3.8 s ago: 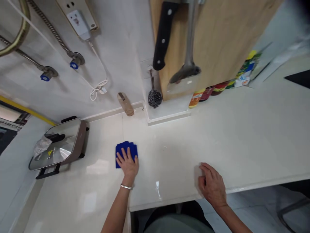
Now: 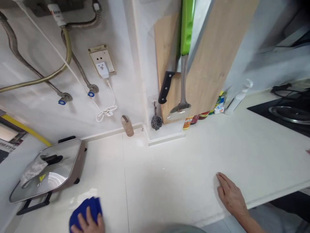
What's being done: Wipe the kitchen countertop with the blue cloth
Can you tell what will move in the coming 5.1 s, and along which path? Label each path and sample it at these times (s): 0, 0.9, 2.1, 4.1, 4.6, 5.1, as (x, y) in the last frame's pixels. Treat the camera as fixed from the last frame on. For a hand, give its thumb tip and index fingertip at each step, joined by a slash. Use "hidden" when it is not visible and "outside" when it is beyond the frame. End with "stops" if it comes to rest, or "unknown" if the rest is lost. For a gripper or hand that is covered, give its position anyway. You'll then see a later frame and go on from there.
blue cloth: (86, 216) (180, 185) (188, 179) (219, 121) (202, 143) (221, 177)
left hand: (100, 211)/(91, 205) (181, 197)/(182, 180) (150, 177)/(143, 170) unknown
right hand: (219, 186)/(216, 174) (218, 185)/(214, 172) (183, 191)/(172, 175) (209, 119)/(210, 114) (191, 143)/(190, 134) (214, 186)/(203, 170)

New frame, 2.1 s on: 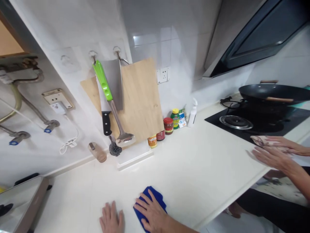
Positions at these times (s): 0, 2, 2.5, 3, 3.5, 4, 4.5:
blue cloth: (150, 207) (184, 136) (169, 162) (181, 198) (180, 163) (166, 147) (215, 160)
right hand: (144, 224)/(134, 206) (176, 135)/(177, 131) (160, 163)/(159, 154) (177, 209)/(165, 194) (173, 164)/(170, 157) (160, 148)/(159, 143) (205, 158)/(205, 151)

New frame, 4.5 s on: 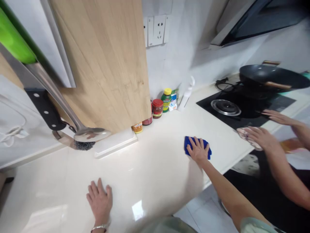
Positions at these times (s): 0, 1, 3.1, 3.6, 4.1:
blue cloth: (198, 148) (136, 207) (86, 159) (84, 161) (107, 202)
left hand: (106, 186)/(99, 180) (104, 201)/(105, 189) (91, 155)/(92, 149) (89, 158)/(91, 151) (115, 203)/(115, 188)
right hand: (188, 146)/(189, 138) (125, 212)/(125, 194) unknown

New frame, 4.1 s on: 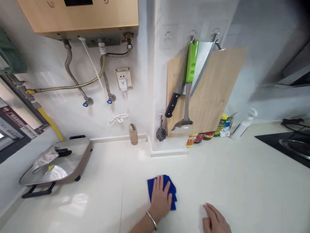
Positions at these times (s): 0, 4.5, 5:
blue cloth: (162, 192) (101, 150) (129, 161)
left hand: (170, 196)/(170, 182) (109, 149)/(106, 145) (138, 163)/(135, 154)

